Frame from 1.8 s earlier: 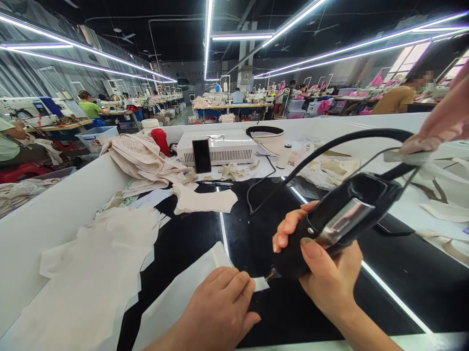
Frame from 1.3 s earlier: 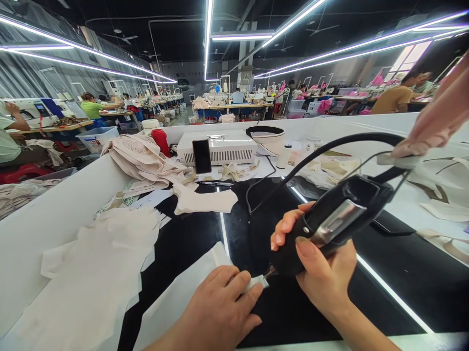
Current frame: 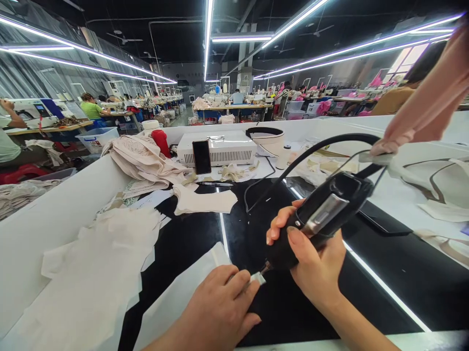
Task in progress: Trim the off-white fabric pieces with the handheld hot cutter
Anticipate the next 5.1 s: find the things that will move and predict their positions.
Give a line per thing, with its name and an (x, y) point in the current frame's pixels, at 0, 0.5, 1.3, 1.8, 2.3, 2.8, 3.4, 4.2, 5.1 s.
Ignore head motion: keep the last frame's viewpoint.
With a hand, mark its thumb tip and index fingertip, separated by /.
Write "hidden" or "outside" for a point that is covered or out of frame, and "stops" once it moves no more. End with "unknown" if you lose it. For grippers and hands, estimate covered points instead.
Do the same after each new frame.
black handheld hot cutter: (320, 216) (330, 223) (346, 228) (334, 217) (309, 216) (322, 216) (321, 226) (333, 225) (316, 212)
off-white fabric piece: (183, 291) (184, 288) (188, 282) (188, 281) (188, 282) (187, 281) (187, 281) (186, 280) (226, 308)
left hand: (262, 320)/(259, 283) (262, 317)/(258, 282) (236, 282)/(247, 286) (239, 280)/(246, 285) (239, 280)/(246, 286) (241, 279)/(244, 288) (240, 281)/(246, 286) (237, 281)/(244, 287) (226, 280)/(224, 288)
right hand: (287, 223)/(297, 209) (292, 230)/(301, 213) (303, 237)/(312, 218) (293, 224)/(304, 208) (272, 226)/(284, 210) (284, 222)/(296, 208) (285, 235)/(292, 216) (292, 230)/(301, 215) (281, 213)/(293, 201)

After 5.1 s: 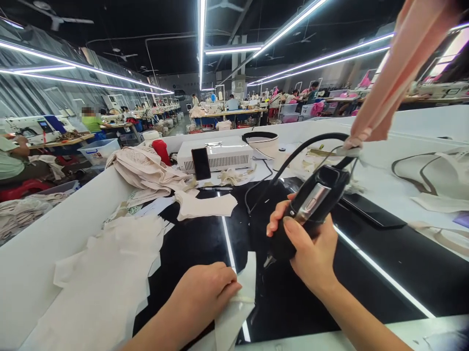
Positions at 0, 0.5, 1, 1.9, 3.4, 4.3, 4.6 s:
black handheld hot cutter: (309, 210) (303, 212) (289, 216) (297, 225) (320, 219) (336, 240) (336, 243)
off-white fabric piece: (233, 312) (228, 319) (224, 321) (223, 327) (249, 275) (244, 293) (244, 293)
left hand: (231, 284)/(230, 291) (246, 304)/(253, 275) (242, 305)/(242, 285) (244, 310)/(245, 286) (241, 290)/(253, 305) (242, 270)/(250, 265) (239, 274)/(247, 268)
right hand: (277, 212)/(289, 201) (267, 221)/(282, 209) (257, 226)/(271, 217) (259, 235)/(272, 223) (284, 222)/(292, 210) (303, 247)/(303, 226) (305, 248)/(303, 229)

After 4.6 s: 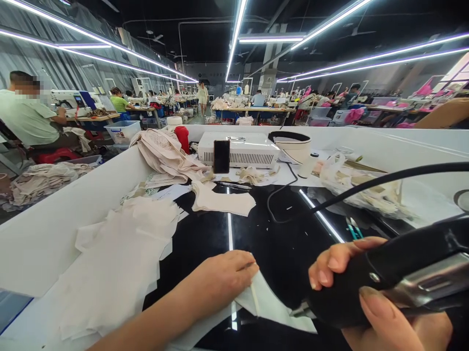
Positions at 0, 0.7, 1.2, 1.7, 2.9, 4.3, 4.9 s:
black handheld hot cutter: (403, 279) (321, 211) (310, 209) (323, 214) (328, 227) (382, 262) (370, 257)
off-white fabric piece: (251, 297) (248, 295) (249, 295) (248, 295) (256, 300) (216, 270) (216, 277)
left hand: (247, 277)/(257, 273) (246, 281)/(254, 275) (250, 281)/(254, 274) (250, 281)/(254, 276) (255, 289)/(260, 293) (266, 307)/(269, 306) (270, 319)/(276, 317)
right hand: (354, 275)/(348, 250) (289, 212)/(299, 203) (277, 210)/(290, 201) (285, 216)/(299, 207) (294, 228)/(304, 219) (337, 265)/(341, 244) (330, 261)/(335, 238)

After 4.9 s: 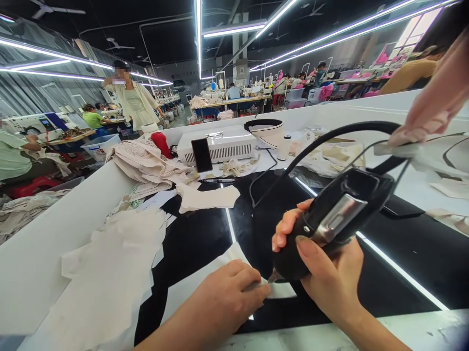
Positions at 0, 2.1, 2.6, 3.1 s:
black handheld hot cutter: (332, 221) (317, 171) stops
off-white fabric piece: (211, 273) (211, 199) (210, 201) (206, 200)
left hand: (265, 299)/(271, 295) (198, 183)/(194, 182) (198, 198)/(194, 195) (139, 225)/(130, 228)
right hand: (294, 233)/(299, 212) (231, 186)/(230, 190) (228, 192)/(228, 184) (225, 210)/(221, 207)

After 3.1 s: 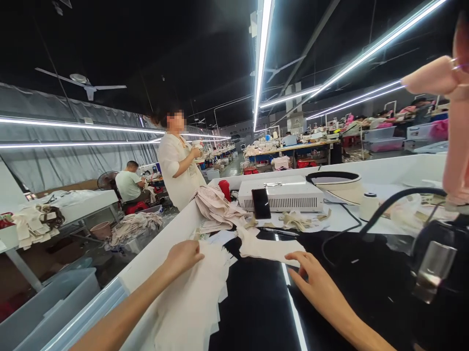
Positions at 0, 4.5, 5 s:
off-white fabric piece: (192, 292) (257, 310) (258, 313)
left hand: (204, 255)/(198, 255) outside outside/(304, 347)
right hand: (290, 267)/(284, 262) (309, 309)/(287, 309) unknown

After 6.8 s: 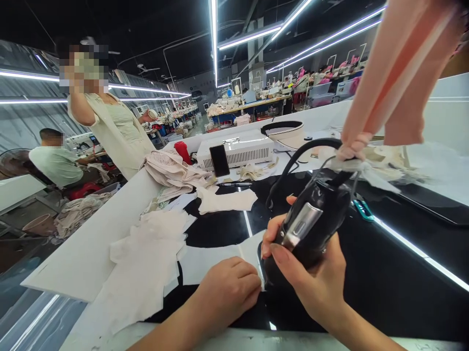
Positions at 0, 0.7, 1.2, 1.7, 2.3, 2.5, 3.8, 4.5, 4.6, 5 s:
black handheld hot cutter: (308, 224) (306, 226) (309, 226) (311, 224) (312, 223) (311, 224) (303, 221) (343, 204) (342, 204) (333, 201)
off-white fabric piece: (220, 258) (219, 258) (221, 259) (221, 259) (221, 259) (221, 259) (220, 260) (228, 274) (222, 268) (218, 274)
left hand: (262, 283)/(263, 290) (259, 278)/(261, 280) (248, 283)/(268, 287) (254, 286)/(265, 282) (252, 285)/(261, 282) (252, 285)/(262, 283) (251, 286)/(262, 283) (240, 296)/(267, 312) (245, 289)/(272, 299) (276, 281)/(283, 273)
right hand: (264, 239)/(288, 230) (264, 241)/(285, 226) (263, 239)/(289, 220) (265, 238)/(288, 223) (266, 237)/(286, 225) (265, 236)/(286, 225) (262, 233)/(282, 222) (298, 211)/(321, 207) (298, 207)/(319, 205) (292, 208)/(309, 204)

